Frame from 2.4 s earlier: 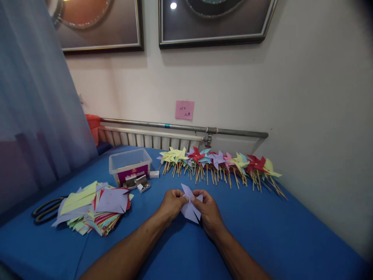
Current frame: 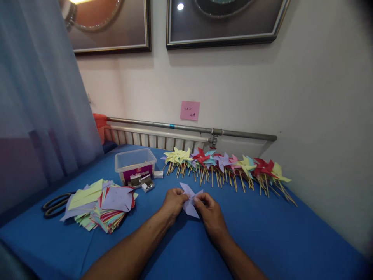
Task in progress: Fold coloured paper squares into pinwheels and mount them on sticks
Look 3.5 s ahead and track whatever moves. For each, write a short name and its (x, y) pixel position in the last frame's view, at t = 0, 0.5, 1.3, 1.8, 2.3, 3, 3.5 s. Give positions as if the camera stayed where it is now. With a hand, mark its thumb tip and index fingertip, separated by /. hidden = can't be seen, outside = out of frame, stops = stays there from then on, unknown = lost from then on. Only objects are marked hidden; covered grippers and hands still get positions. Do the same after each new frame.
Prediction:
right hand: (194, 196)/(195, 202) (194, 198)/(195, 203) (197, 195)/(198, 203) (197, 196)/(198, 201) (196, 196)/(200, 192) (196, 196)/(201, 187) (197, 196)/(200, 190)

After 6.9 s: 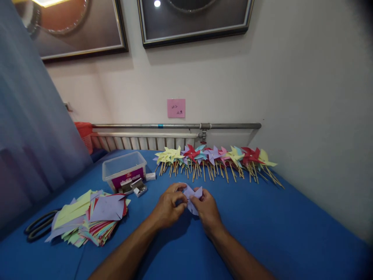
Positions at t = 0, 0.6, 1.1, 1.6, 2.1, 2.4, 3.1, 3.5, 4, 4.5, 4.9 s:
lavender paper pinwheel: (192, 198) (190, 195) (189, 197) (187, 197) (188, 195) (185, 197) (187, 196) stops
left hand: (185, 204)/(189, 205) (182, 200)/(186, 201) (180, 199)/(183, 203) (178, 199)/(180, 202) (181, 192)/(178, 192) (186, 197)/(179, 199) (141, 189)/(143, 191) (140, 191)/(144, 192) (140, 192)/(143, 195) (141, 186)/(143, 187) (166, 204)/(169, 206)

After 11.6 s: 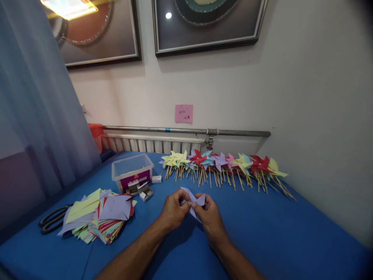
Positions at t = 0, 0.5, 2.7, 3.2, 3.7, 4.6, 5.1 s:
lavender paper pinwheel: (194, 202) (194, 203) (187, 209) (186, 209) (192, 204) stops
thin wooden stick: hidden hidden hidden hidden (161, 173) (184, 200) (178, 197)
small metal pin: hidden hidden (187, 208) (187, 208) (193, 204) stops
left hand: (190, 203)/(189, 202) (191, 203)/(189, 188) unknown
right hand: (192, 201)/(196, 196) (192, 201)/(195, 196) (188, 207)/(189, 202) (188, 207)/(189, 202) (193, 202)/(195, 198) stops

